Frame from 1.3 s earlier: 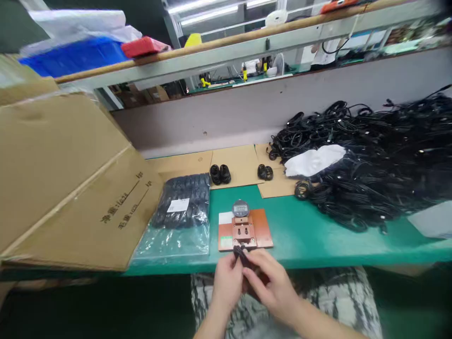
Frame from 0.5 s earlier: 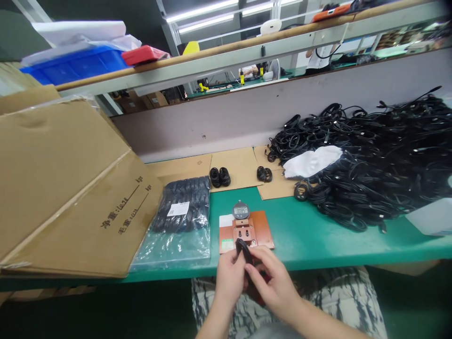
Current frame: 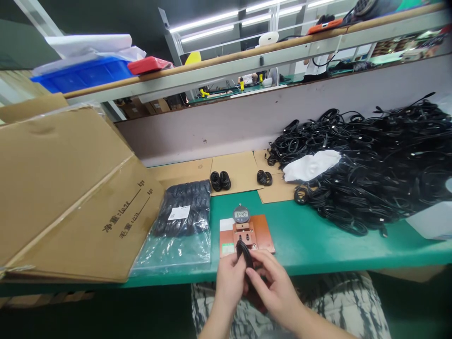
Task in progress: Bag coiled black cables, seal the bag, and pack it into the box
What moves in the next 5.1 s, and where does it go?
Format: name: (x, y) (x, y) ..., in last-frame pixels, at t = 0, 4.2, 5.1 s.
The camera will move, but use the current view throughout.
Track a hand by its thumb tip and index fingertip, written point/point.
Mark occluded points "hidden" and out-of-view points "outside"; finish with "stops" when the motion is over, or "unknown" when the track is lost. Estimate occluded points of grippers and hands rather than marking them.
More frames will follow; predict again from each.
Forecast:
coiled black cable: (244, 253) (237, 178) (243, 181)
right hand: (253, 270)/(247, 254) (236, 185)/(234, 170) (240, 191)/(234, 170)

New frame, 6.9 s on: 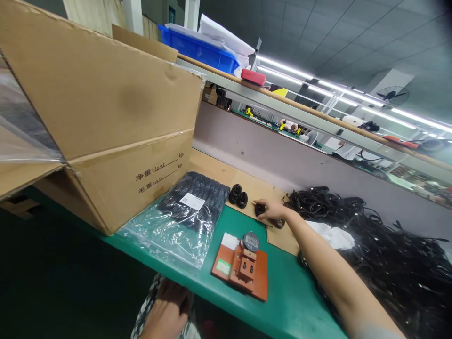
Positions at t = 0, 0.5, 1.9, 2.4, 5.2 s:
coiled black cable: (260, 210) (251, 192) stops
coiled black cable: hidden hidden hidden (276, 215) outside
right hand: (258, 219)/(254, 202) (248, 199)/(249, 181) (242, 206)/(243, 184) (272, 223)/(270, 204) (251, 338)/(237, 330)

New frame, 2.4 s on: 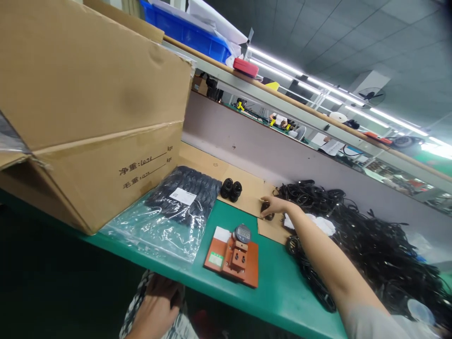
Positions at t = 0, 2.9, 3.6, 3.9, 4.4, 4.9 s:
coiled black cable: (266, 208) (222, 337) (226, 306) (230, 291) (233, 282) (234, 275)
right hand: (262, 215)/(261, 197) (243, 324)/(230, 318) (240, 295)/(229, 307) (243, 283)/(233, 304) (249, 271)/(241, 295) (249, 266)/(241, 294)

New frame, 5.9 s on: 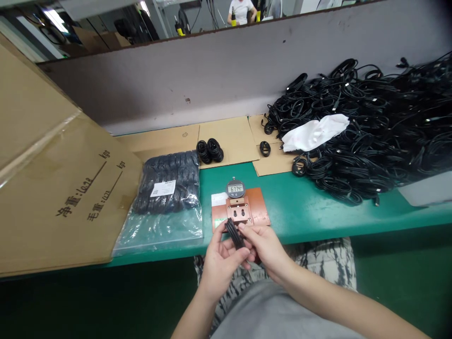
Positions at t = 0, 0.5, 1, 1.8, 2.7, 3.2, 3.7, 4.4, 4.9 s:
coiled black cable: (234, 234) (234, 236) (237, 252) (246, 263) (223, 277) (216, 266) (219, 268) (215, 270) (221, 275)
coiled black cable: (265, 149) (265, 149) (265, 149) (265, 149) (262, 148) (238, 262) (228, 280) (235, 276) (242, 286)
left hand: (247, 248)/(230, 224) (248, 247)/(231, 224) (249, 268)/(226, 233) (255, 282)/(239, 246) (237, 278)/(239, 272) (232, 263)/(229, 255) (233, 264)/(231, 252) (226, 266)/(232, 254) (235, 272)/(237, 260)
right hand: (243, 223)/(249, 245) (242, 224)/(249, 245) (245, 246)/(245, 246) (255, 259)/(251, 261) (260, 152)/(264, 139) (251, 251)/(240, 241) (240, 272)/(244, 264) (244, 263)/(243, 260) (247, 270)/(240, 274)

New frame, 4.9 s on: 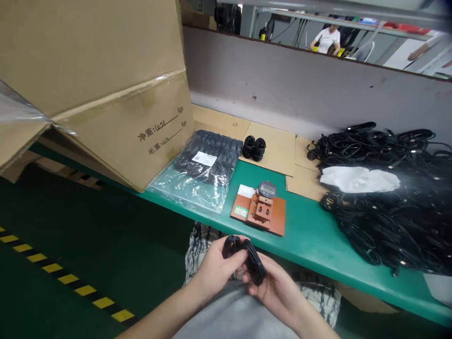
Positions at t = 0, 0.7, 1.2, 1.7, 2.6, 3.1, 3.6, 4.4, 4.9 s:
coiled black cable: (231, 248) (236, 253) (236, 250) (241, 232) (241, 223) (243, 221) (242, 222) (230, 241) (231, 239)
coiled black cable: (254, 263) (255, 273) (256, 262) (260, 235) (262, 226) (263, 225) (262, 225) (256, 239) (260, 240)
left hand: (247, 250)/(247, 244) (247, 260)/(248, 261) (246, 250)/(250, 245) (248, 231)/(257, 227) (251, 223)/(256, 217) (251, 221)/(258, 214) (251, 222)/(258, 215) (248, 248)/(244, 243) (245, 244)/(246, 236)
right hand: (255, 255)/(244, 257) (255, 262)/(247, 271) (256, 247)/(252, 263) (262, 225)/(254, 243) (264, 219)/(258, 237) (263, 218)/(257, 236) (263, 218)/(256, 235) (258, 236)/(252, 231) (264, 248)/(256, 242)

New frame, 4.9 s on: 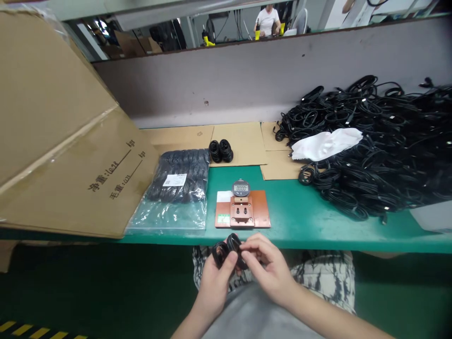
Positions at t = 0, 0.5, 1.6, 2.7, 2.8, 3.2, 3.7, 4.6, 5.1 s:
coiled black cable: (220, 254) (226, 258) (219, 285) (146, 305) (142, 304) (154, 260) (171, 237) (191, 221) (194, 221)
coiled black cable: (237, 250) (239, 260) (225, 280) (150, 299) (146, 298) (159, 254) (175, 234) (195, 221) (198, 221)
clear plastic bag of cables: (172, 190) (172, 190) (172, 190) (172, 190) (177, 197) (175, 200) (170, 199) (172, 195) (171, 195)
left hand: (233, 255)/(235, 244) (230, 248)/(241, 252) (211, 257)/(234, 280) (137, 313)/(152, 288) (133, 311)/(147, 288) (159, 264)/(151, 243) (178, 235)/(169, 221) (189, 233)/(192, 215) (190, 232)/(195, 213)
right hand: (246, 255)/(241, 250) (238, 286)/(242, 236) (222, 303)/(220, 250) (153, 234)/(140, 224) (164, 228)/(148, 220) (194, 229)/(195, 227) (190, 232)/(194, 233) (196, 234)/(196, 238) (194, 235)/(195, 238)

